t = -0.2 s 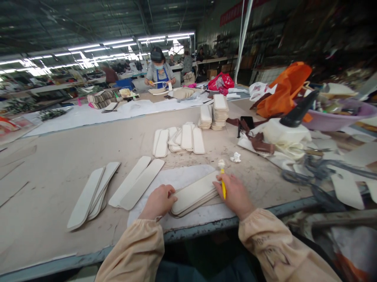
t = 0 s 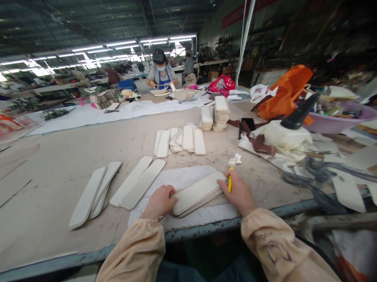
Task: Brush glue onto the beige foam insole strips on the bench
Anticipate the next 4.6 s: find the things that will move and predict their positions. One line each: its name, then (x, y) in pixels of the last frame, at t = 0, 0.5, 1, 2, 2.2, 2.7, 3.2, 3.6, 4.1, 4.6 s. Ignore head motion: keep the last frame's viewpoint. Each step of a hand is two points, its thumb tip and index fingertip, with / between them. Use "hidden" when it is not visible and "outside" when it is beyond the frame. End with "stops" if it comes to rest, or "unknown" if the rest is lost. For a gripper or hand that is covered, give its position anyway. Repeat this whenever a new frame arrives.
yellow glue brush: (230, 181) (236, 172) (224, 158) (231, 156) (232, 156) (234, 156) (232, 157) (231, 158) (229, 161) (228, 162)
white insole strip with beige backing: (199, 192) (199, 191) (194, 189) (214, 194) (216, 195) (217, 197) (216, 196) (218, 201) (215, 202) (214, 202)
left hand: (174, 199)/(174, 195) (174, 203)/(175, 198) (193, 197)/(194, 199) (215, 226)/(217, 213) (218, 226)/(219, 215) (219, 228)/(219, 216) (214, 210)/(217, 215) (217, 212)/(218, 219) (211, 203)/(213, 209) (210, 202)/(210, 206)
right hand: (222, 180)/(226, 177) (222, 174)/(230, 169) (207, 162)/(221, 154) (216, 155)/(229, 154) (218, 155)/(230, 153) (219, 156)/(231, 155) (217, 158)/(230, 155) (216, 159)/(229, 155) (213, 161)/(226, 159) (213, 162)/(226, 160)

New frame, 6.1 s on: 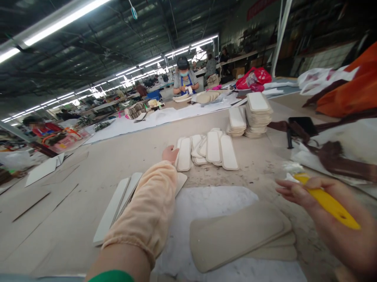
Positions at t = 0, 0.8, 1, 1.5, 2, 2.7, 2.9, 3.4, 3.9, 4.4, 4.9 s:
yellow glue brush: (321, 197) (288, 233) (324, 218) (367, 214) outside (369, 212) (375, 212) outside (376, 209) (376, 208) (375, 205)
beige foam insole strip: (242, 233) (232, 244) (240, 242) (237, 229) (223, 219) (244, 241) (248, 236) (247, 222) (250, 232) (257, 224) (269, 240)
stack of beige insole strips: (259, 247) (259, 247) (259, 247) (259, 247) (259, 247) (259, 248) (263, 244) (257, 238) (262, 241) (269, 236) (276, 255)
left hand: (178, 147)/(176, 147) (208, 273)/(201, 235) (207, 269)/(203, 236) (196, 231)/(198, 230) (188, 221)/(190, 224) outside/(225, 267) outside/(229, 248) (211, 245)/(216, 236) (226, 268)/(223, 238) (245, 251)/(229, 224) (239, 272)/(230, 227)
right hand: (295, 192)/(303, 191) (273, 224)/(262, 224) (310, 209)/(294, 206) (352, 201)/(330, 196) (359, 200)/(340, 196) (349, 198)/(334, 195) (350, 198)/(338, 195) (361, 198)/(342, 194) (355, 197)/(339, 194) (355, 195)/(340, 193) (350, 192)/(337, 191)

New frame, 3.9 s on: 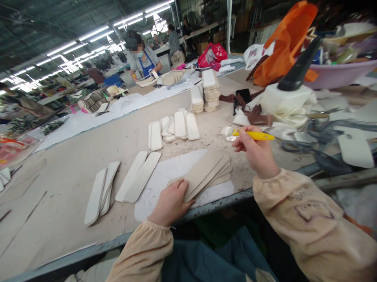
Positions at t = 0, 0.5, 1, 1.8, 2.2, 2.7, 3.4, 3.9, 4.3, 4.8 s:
yellow glue brush: (250, 135) (250, 134) (251, 133) (249, 133) (240, 139) (215, 164) (189, 183) (207, 172) (228, 156) (236, 152)
beige foam insole strip: (201, 172) (205, 166) (213, 173) (201, 169) (206, 169) (189, 183) (194, 177) stops
stack of beige insole strips: (210, 175) (215, 171) (220, 179) (209, 177) (206, 179) (196, 183) stops
left hand: (191, 198)/(189, 184) (202, 185)/(193, 175) (199, 198)/(194, 177) (196, 198)/(189, 175) (204, 193)/(193, 170) (171, 209)/(162, 187) (183, 204)/(174, 187) (181, 200)/(174, 187) stops
right hand: (241, 130)/(240, 133) (241, 130)/(241, 132) (240, 128)/(240, 131) (240, 131)/(239, 131) (230, 138)/(231, 137) (211, 159)/(208, 164) (182, 182)/(184, 187) (199, 169)/(201, 175) (222, 154)/(221, 160) (228, 150)/(228, 155)

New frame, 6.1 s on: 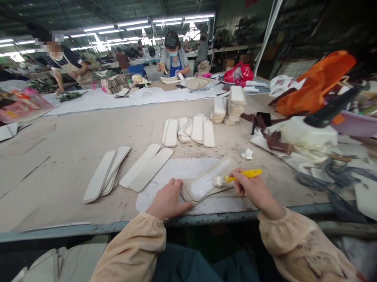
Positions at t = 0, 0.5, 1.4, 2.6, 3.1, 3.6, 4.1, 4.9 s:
yellow glue brush: (239, 176) (240, 171) (225, 176) (258, 164) (268, 164) (271, 162) (273, 160) (244, 164)
beige foam insole strip: (210, 180) (211, 178) (212, 181) (211, 182) (209, 185) stops
white foam insole strip: (152, 169) (152, 169) (152, 169) (152, 169) (152, 169) (155, 165) (154, 152) (209, 183)
left hand: (192, 203)/(184, 185) (201, 201)/(194, 185) (198, 201)/(194, 185) (190, 203)/(189, 189) (185, 206)/(185, 185) (152, 182)/(148, 176) (142, 169)/(144, 170) (185, 185)/(186, 178)
right hand: (233, 172)/(231, 179) (235, 168)/(232, 174) (222, 170)/(219, 177) (252, 161)/(248, 166) (258, 158)/(254, 164) unknown

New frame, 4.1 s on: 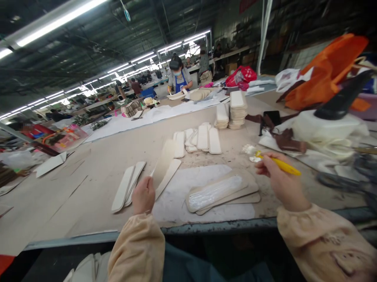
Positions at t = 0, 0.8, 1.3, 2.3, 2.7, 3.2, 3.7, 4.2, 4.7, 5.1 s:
yellow glue brush: (276, 162) (246, 169) (242, 169) (240, 171) (240, 172) (238, 172) (248, 168) (231, 178) (231, 175) (235, 174)
beige foam insole strip: (216, 191) (216, 191) (216, 191) (213, 196) (212, 195) (211, 196) (214, 192) (202, 186) (194, 184) (188, 177)
white foam insole strip: (163, 164) (213, 190) (213, 191) (213, 191) (213, 191) (211, 192) (214, 189) (204, 184) (198, 183) (191, 175)
left hand: (154, 180)/(157, 182) (193, 194)/(194, 187) (194, 196)/(191, 191) (193, 196)/(189, 193) (193, 196)/(189, 194) (192, 196)/(189, 194) (193, 190)/(192, 184) (186, 174)/(182, 166) (187, 174)/(185, 169) (172, 172)/(170, 166)
right hand: (264, 157)/(263, 158) (232, 174)/(242, 168) (229, 175)/(237, 169) (230, 177)/(233, 169) (229, 176)/(232, 169) (231, 175)/(232, 168) (236, 174)/(241, 165) (221, 186)/(224, 180) (217, 181)/(224, 175) (220, 176)/(229, 172)

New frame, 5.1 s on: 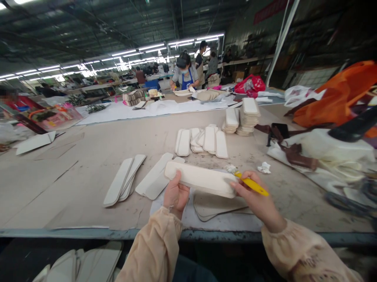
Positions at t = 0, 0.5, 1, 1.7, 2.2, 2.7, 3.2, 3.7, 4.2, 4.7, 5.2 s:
yellow glue brush: (250, 183) (250, 185) (251, 187) (251, 187) (253, 186) (253, 187) (252, 186) (250, 185) (247, 179) (247, 180) (246, 177)
beige foam insole strip: (202, 180) (201, 178) (203, 183) (203, 183) (202, 182) (204, 183) (203, 183) (203, 183) (199, 180) (202, 180) (188, 172)
white foam insole strip: (202, 178) (201, 177) (203, 182) (203, 182) (202, 180) (204, 182) (203, 181) (203, 181) (199, 178) (202, 178) (188, 171)
left hand: (179, 171)/(176, 164) (177, 171)/(176, 164) (179, 170)/(177, 165) (183, 171)/(181, 166) (192, 176)/(189, 168) (193, 176)/(189, 169) (193, 176)/(189, 169) (193, 176)/(190, 170) (189, 175)/(185, 168) (194, 179)/(189, 170) (183, 170)/(177, 165)

